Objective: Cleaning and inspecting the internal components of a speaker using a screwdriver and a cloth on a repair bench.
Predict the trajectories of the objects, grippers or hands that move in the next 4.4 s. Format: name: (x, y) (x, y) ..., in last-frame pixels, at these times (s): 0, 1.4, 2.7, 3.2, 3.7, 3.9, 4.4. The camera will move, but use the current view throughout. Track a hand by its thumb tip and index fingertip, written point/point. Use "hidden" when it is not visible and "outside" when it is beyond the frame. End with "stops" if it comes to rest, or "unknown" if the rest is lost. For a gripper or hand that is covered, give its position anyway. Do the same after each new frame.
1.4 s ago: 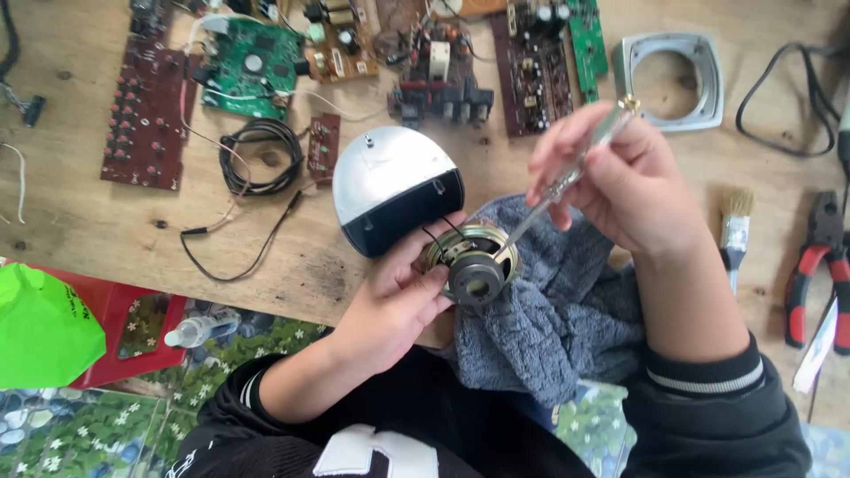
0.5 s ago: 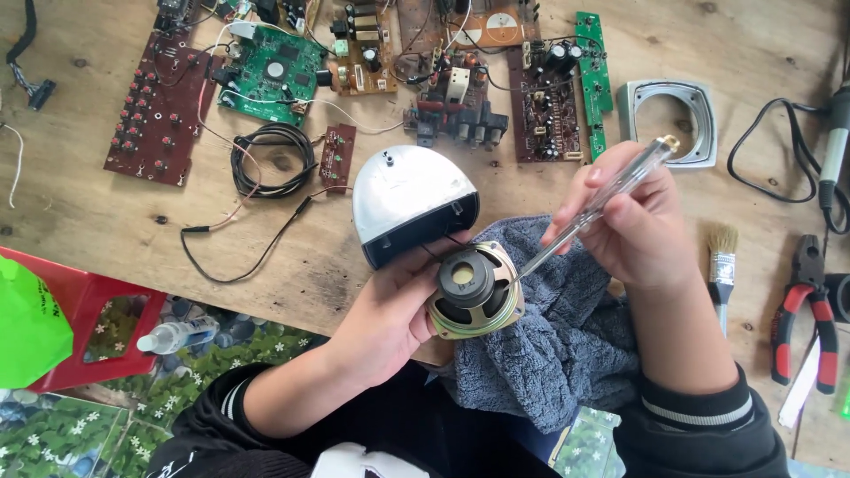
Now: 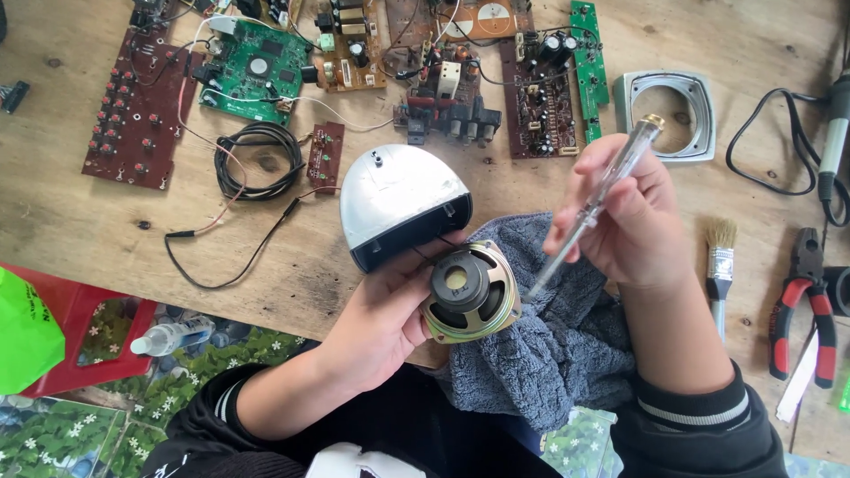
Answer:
clear-handled tester screwdriver: (594, 207) (562, 208) stops
right hand: (617, 191)/(582, 180) (583, 197)/(550, 173) (589, 186)/(555, 164) stops

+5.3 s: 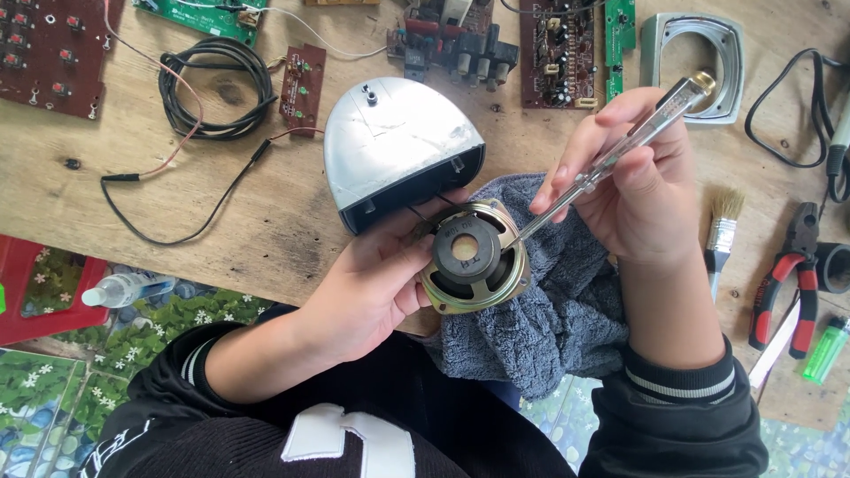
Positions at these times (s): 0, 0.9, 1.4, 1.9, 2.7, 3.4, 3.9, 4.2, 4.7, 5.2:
small round speaker driver: (473, 258) (467, 259) (469, 262) (471, 268) (452, 254) (467, 268) (468, 268) (466, 273) (388, 280) (371, 279)
clear-handled tester screwdriver: (602, 169) (594, 186) (596, 195) (598, 205) (602, 211) (600, 226) (638, 215) (665, 213) (666, 183) (615, 232)
left hand: (434, 243)/(462, 198) (427, 236)/(463, 201) (431, 243)/(463, 207) (433, 249)/(463, 217) (414, 234)/(451, 201) (432, 247)/(470, 221) (431, 247)/(465, 220) (436, 253)/(467, 225) (379, 213)/(402, 239) (376, 227)/(394, 257)
right hand: (637, 157)/(603, 125) (622, 177)/(609, 164) (613, 195)/(606, 181) (606, 211)/(604, 192) (623, 230)/(620, 218) (592, 246)/(585, 242) (656, 219)/(646, 201) (689, 212)/(679, 192) (707, 168)/(684, 150) (665, 227)/(644, 208)

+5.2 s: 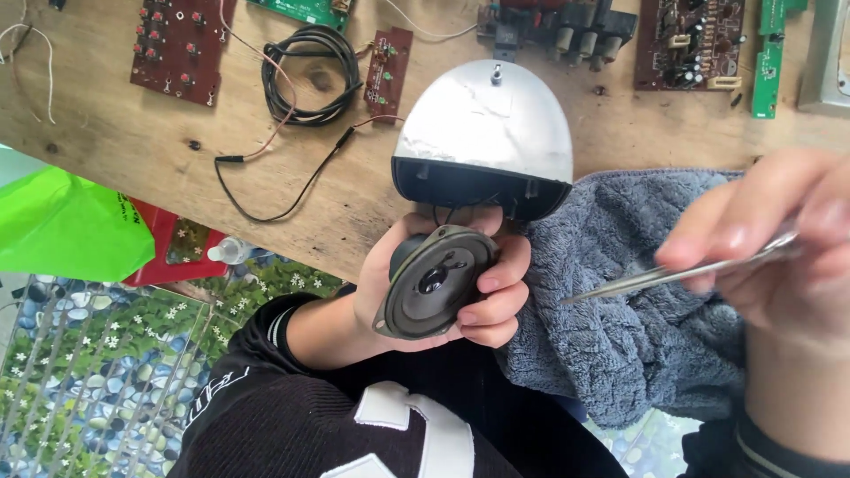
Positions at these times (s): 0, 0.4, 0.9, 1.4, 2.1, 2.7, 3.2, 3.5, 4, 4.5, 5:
small round speaker driver: (436, 280) (460, 272) (461, 269) (463, 274) (467, 280) (472, 283) (470, 281) (467, 284) (468, 281) (450, 268) (473, 271)
clear-handled tester screwdriver: (750, 258) (629, 285) (624, 262) (619, 260) (631, 264) (629, 269) (628, 272) (627, 275) (627, 290) (678, 270) (684, 263)
left hand: (446, 226)/(463, 259) (463, 216)/(499, 233) (466, 219)/(499, 231) (474, 225)/(495, 234) (476, 227)/(492, 246) (485, 230)/(493, 253) (484, 228)/(510, 239) (488, 223)/(499, 251) (479, 230)/(505, 248) (473, 215)/(469, 262) (464, 214)/(518, 228)
right hand: (833, 260)/(803, 232) (646, 314)/(645, 312) (638, 286)/(639, 258) (625, 283)/(620, 260) (633, 291)/(630, 264) (630, 293)/(636, 274) (628, 297)/(634, 279) (628, 297)/(630, 284) (634, 323)/(613, 317) (710, 276)/(710, 251) (748, 267)/(736, 231)

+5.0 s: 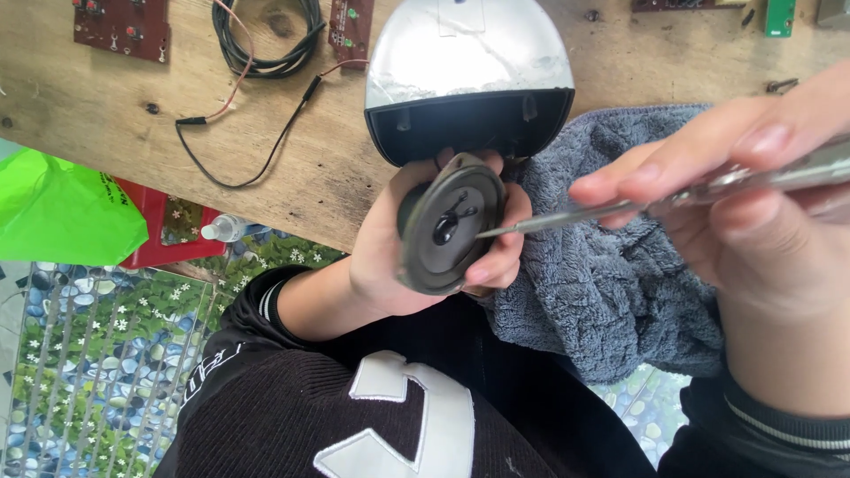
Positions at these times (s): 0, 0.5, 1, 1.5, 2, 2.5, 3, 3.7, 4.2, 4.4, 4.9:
small round speaker driver: (450, 224) (511, 253) (513, 250) (441, 248) (441, 246) (438, 244) (444, 244) (450, 244) (439, 248) (435, 248) (434, 242)
clear-handled tester screwdriver: (684, 197) (715, 203) (713, 238) (643, 231) (596, 262) (592, 257) (644, 210) (646, 204) (649, 244) (647, 240) (640, 193)
left hand: (438, 162)/(496, 172) (478, 182)/(531, 180) (474, 181)/(525, 175) (429, 164)/(511, 205) (437, 164)/(511, 216) (426, 159)/(509, 209) (431, 161)/(516, 201) (435, 159)/(531, 190) (440, 156)/(537, 200) (447, 159)/(537, 209) (438, 162)/(525, 199)
right hand: (758, 195)/(745, 152) (847, 177)/(811, 114) (830, 256)/(745, 236) (695, 246)/(665, 244) (643, 289)/(604, 313) (616, 288)/(588, 296) (668, 212)/(629, 185) (675, 219)/(652, 201) (660, 286)/(630, 283) (675, 278)/(643, 268) (621, 216)/(609, 197)

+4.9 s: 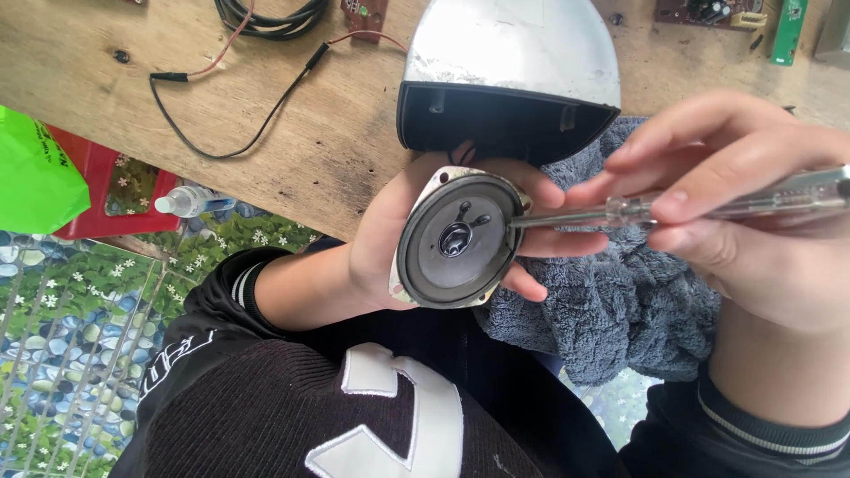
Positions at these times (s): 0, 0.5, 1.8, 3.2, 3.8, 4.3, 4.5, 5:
small round speaker driver: (458, 238) (474, 235) (459, 248) (474, 261) (540, 268) (547, 227) (562, 212) (561, 203)
clear-handled tester screwdriver: (684, 206) (679, 154) (646, 166) (800, 180) outside (810, 204) (802, 231) (846, 165)
left hand: (469, 154)/(559, 201) (457, 139)/(568, 145) (468, 150)/(528, 203) (484, 151)/(549, 233) (483, 254)/(588, 198) (537, 264)/(584, 192) (556, 268)/(585, 178) (551, 264)/(585, 178)
right hand: (658, 227)/(653, 207) (669, 144)/(675, 124) (647, 151)/(639, 147) outside/(833, 155) outside outside outside outside

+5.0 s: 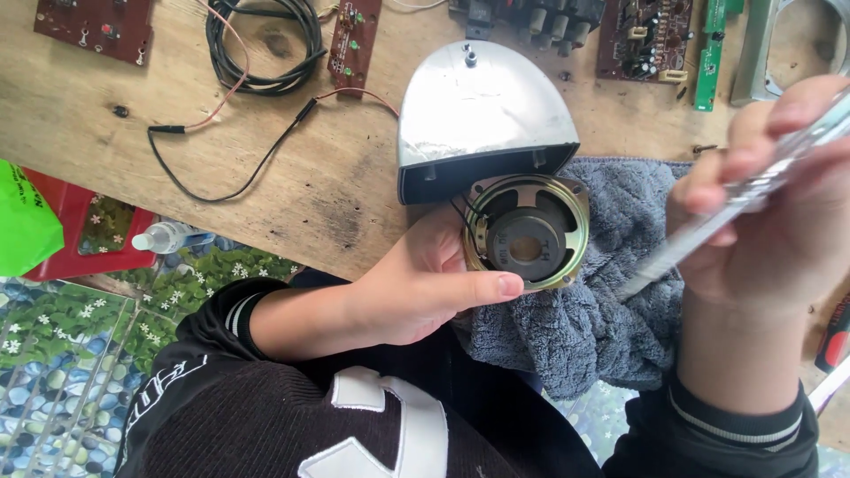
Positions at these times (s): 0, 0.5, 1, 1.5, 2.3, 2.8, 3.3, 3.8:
small round speaker driver: (526, 234) (521, 231) (521, 223) (520, 222) (517, 222) (517, 221) (516, 223) (528, 259)
clear-handled tester screwdriver: (741, 199) (710, 210) (676, 229) (703, 198) (684, 168) (663, 181) (647, 182) (725, 190)
left hand: (521, 286)/(545, 211) (504, 248)/(528, 208) (456, 190)/(531, 181) (454, 189)/(529, 183) (501, 241)/(528, 184) (500, 242)/(533, 185) (500, 244)/(532, 193) (514, 309)/(525, 241)
right hand: (837, 140)/(778, 133) (726, 223)/(732, 178) (703, 240)/(699, 201) (774, 191)/(764, 153) (714, 153)/(709, 125) (661, 180)/(660, 150) (647, 177)/(641, 158) (816, 164)/(794, 111)

